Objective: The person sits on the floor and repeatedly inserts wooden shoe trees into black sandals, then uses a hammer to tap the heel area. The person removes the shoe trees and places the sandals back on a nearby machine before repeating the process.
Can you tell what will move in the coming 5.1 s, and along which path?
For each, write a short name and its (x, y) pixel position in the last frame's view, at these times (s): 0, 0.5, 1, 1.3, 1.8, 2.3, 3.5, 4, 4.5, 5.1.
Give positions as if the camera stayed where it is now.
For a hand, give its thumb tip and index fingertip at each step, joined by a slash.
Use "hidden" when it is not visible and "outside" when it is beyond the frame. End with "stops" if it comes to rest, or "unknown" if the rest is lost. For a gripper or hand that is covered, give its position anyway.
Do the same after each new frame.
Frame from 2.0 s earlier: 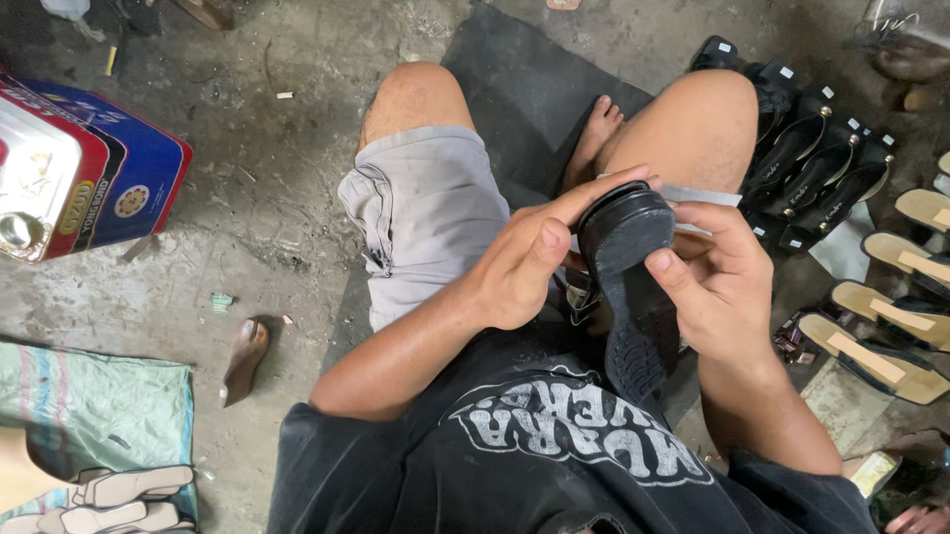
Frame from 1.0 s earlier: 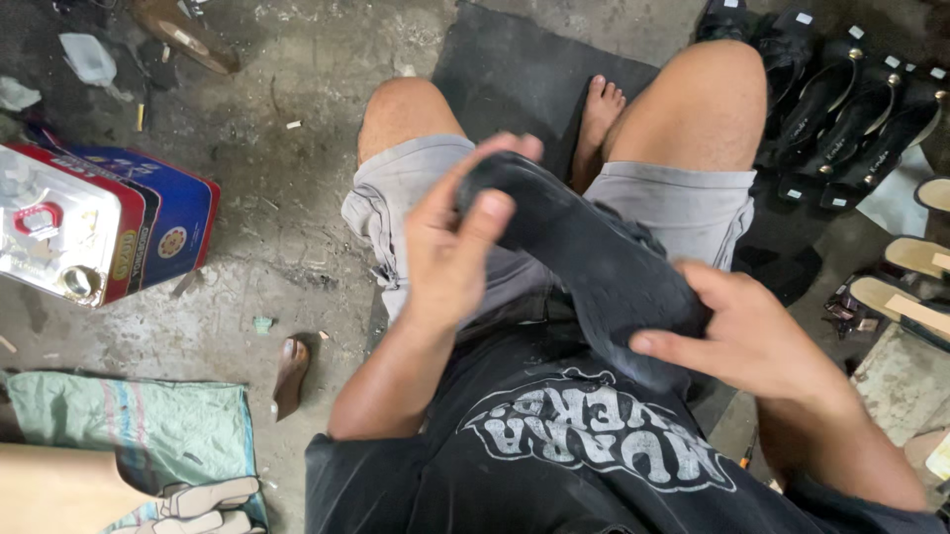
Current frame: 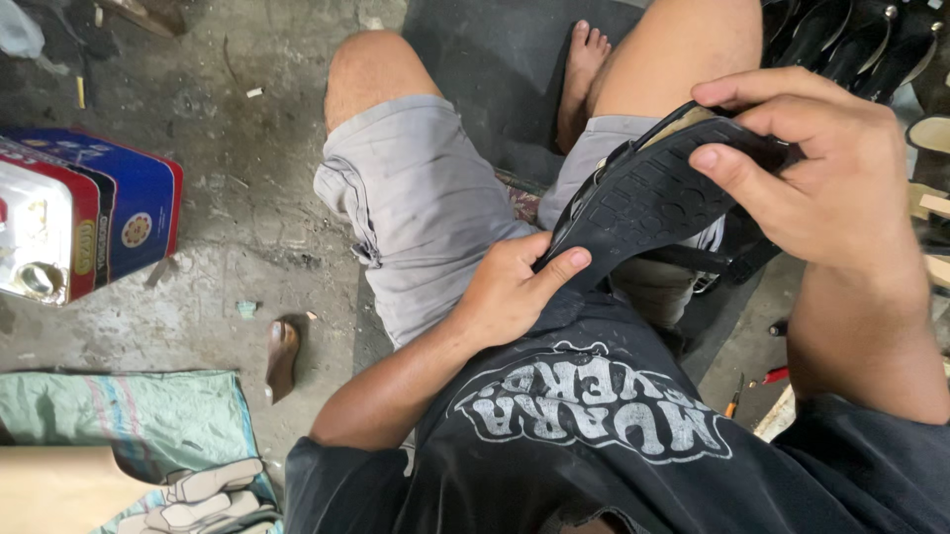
black strappy sandal: (646, 200) (636, 198) (619, 209) (614, 207) (614, 211) (584, 178) (648, 149) (645, 157) (641, 168) (649, 165)
left hand: (582, 259)/(578, 263) (595, 197)/(588, 132) (623, 192)/(627, 157) (611, 173)/(608, 149) (599, 167)/(604, 145) (545, 85)/(541, 70) (660, 146)/(658, 129) (673, 177)/(670, 160) (664, 188)/(674, 169) (654, 183)/(660, 167)
right hand: (698, 149)/(730, 129) (695, 145)/(710, 126) (671, 179)/(690, 156) (673, 171)/(700, 143) (675, 166)/(686, 146) (692, 220)/(710, 150) (709, 143)/(728, 126) (687, 175)/(707, 147) (673, 190)/(698, 158) (700, 199)/(715, 164)

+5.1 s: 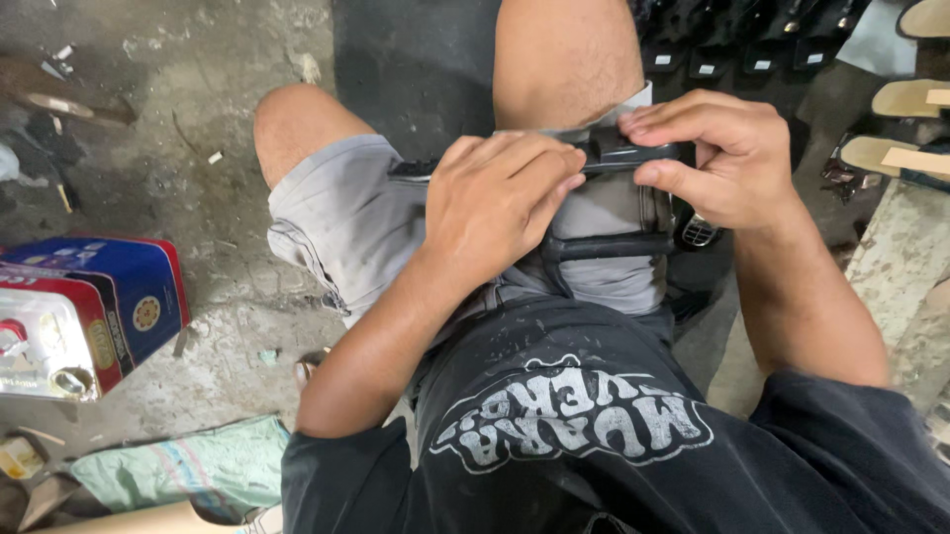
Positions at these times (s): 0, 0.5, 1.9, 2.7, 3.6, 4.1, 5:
black strappy sandal: (572, 156) (606, 170) (451, 216) (471, 296) (495, 295) (500, 289) (495, 284)
black-handled hammer: (606, 246) (606, 246) (606, 246) (609, 216) (615, 308) (614, 298) (611, 306)
left hand: (574, 179)/(573, 163) (576, 189)/(569, 168) (328, 229)/(297, 191) (401, 288)/(408, 244) (519, 312)/(484, 254) (521, 302)/(482, 242) (522, 296)/(478, 240)
right hand: (641, 172)/(646, 133) (739, 200)/(729, 135) (618, 199)/(618, 163) (620, 223)/(632, 160) (546, 300)/(546, 283) (537, 285)/(536, 268) (537, 291)/(533, 278)

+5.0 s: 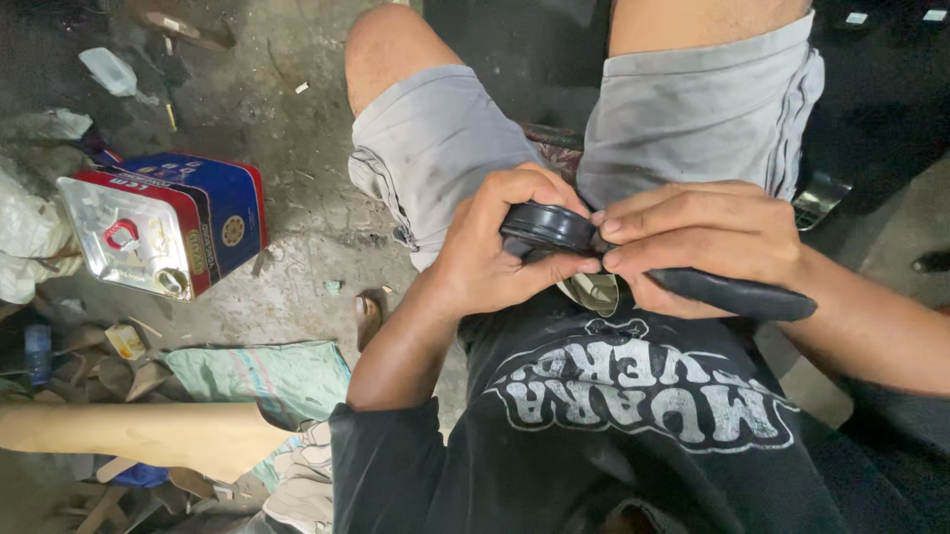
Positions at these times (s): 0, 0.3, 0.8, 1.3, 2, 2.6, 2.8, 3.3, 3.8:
black strappy sandal: (564, 249) (640, 216) (664, 196) (676, 197) (517, 180) (514, 205) (527, 199) (519, 200) (518, 213)
black-handled hammer: (705, 288) (908, 102) (895, 181) (883, 187) (600, 283) (636, 257) (653, 257) (648, 260) (665, 256)
left hand: (590, 265)/(554, 198) (578, 239)/(521, 198) (578, 216)/(574, 192) (589, 218)/(587, 196) (567, 231)/(433, 89) (546, 274)/(459, 99) (564, 281)/(486, 105) (561, 273)/(472, 107) (565, 294)/(481, 101)
right hand: (612, 262)/(613, 247) (800, 191)/(812, 135) (809, 167)/(836, 155) (805, 165)/(835, 139) (553, 278)/(559, 226) (590, 273)/(581, 253) (602, 274)/(590, 255) (589, 267)/(581, 250) (607, 281)/(589, 264)

